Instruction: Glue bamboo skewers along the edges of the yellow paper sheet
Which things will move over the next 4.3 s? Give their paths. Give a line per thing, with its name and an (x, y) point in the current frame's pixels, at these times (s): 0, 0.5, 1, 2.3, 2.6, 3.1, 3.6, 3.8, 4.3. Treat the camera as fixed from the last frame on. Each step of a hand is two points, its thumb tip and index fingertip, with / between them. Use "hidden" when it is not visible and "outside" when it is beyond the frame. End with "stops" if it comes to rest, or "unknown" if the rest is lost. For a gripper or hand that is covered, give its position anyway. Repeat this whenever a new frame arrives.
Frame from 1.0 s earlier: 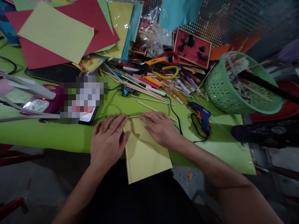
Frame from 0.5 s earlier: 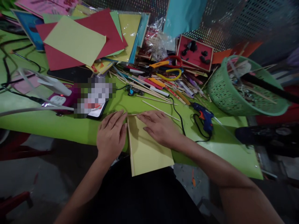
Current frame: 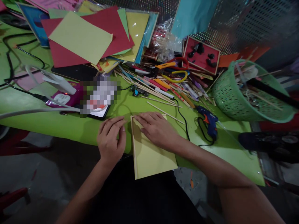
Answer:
yellow paper sheet with skewer edging: (153, 148) (153, 148) (152, 145) (154, 132) stops
bamboo skewer: (165, 113) (165, 113) (165, 113) (164, 107) (162, 109) (157, 110) (154, 113) (154, 112) (164, 101)
left hand: (122, 128)/(129, 122) (126, 127)/(130, 118) (136, 126)/(138, 115) (133, 126)/(137, 119) (133, 122)/(136, 115) (134, 122)/(136, 115) (134, 122)/(137, 115) (134, 122)/(137, 115) (138, 119)/(142, 110)
right hand: (141, 127)/(134, 117) (142, 128)/(135, 116) (165, 163)/(159, 146) (175, 110)/(173, 111) (173, 110)/(172, 111) (171, 111)/(169, 113) (168, 114)/(166, 116) (168, 114)/(166, 116) (188, 109)/(184, 108)

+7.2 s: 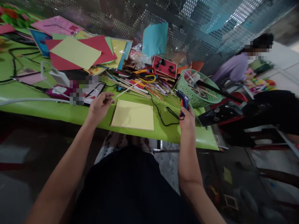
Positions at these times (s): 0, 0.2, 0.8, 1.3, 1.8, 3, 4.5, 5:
bamboo skewer: (127, 90) (125, 90) (116, 98) stops
blue hot glue gun: (182, 103) (187, 105) (169, 92) (140, 94) (135, 97) (134, 97) (136, 98) (137, 99)
left hand: (112, 100)/(113, 98) (111, 101)/(113, 96) (108, 110)/(110, 102) (114, 115)/(118, 109) stops

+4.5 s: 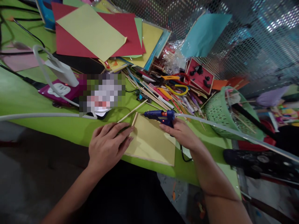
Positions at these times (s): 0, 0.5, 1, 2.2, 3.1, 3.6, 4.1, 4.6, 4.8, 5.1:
blue hot glue gun: (162, 116) (163, 117) (163, 117) (166, 118) (166, 118) (169, 119) stops
right hand: (159, 125)/(157, 121) (160, 125)/(158, 121) (159, 124)/(158, 121) (162, 125)/(161, 124) (162, 125)/(161, 123) (166, 127)/(164, 125) (165, 127)/(164, 126) stops

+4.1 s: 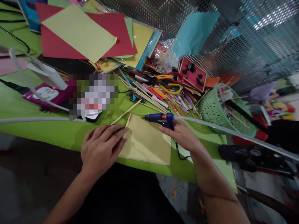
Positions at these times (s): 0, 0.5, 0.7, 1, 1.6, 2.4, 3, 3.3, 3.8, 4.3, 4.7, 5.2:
right hand: (159, 127)/(158, 125) (159, 126)/(159, 126) (159, 127)/(159, 126) (159, 127)/(159, 127) (160, 127)/(160, 128) (160, 127)/(161, 129) (160, 127)/(162, 130) (161, 128)/(162, 131) (161, 128)/(161, 129) stops

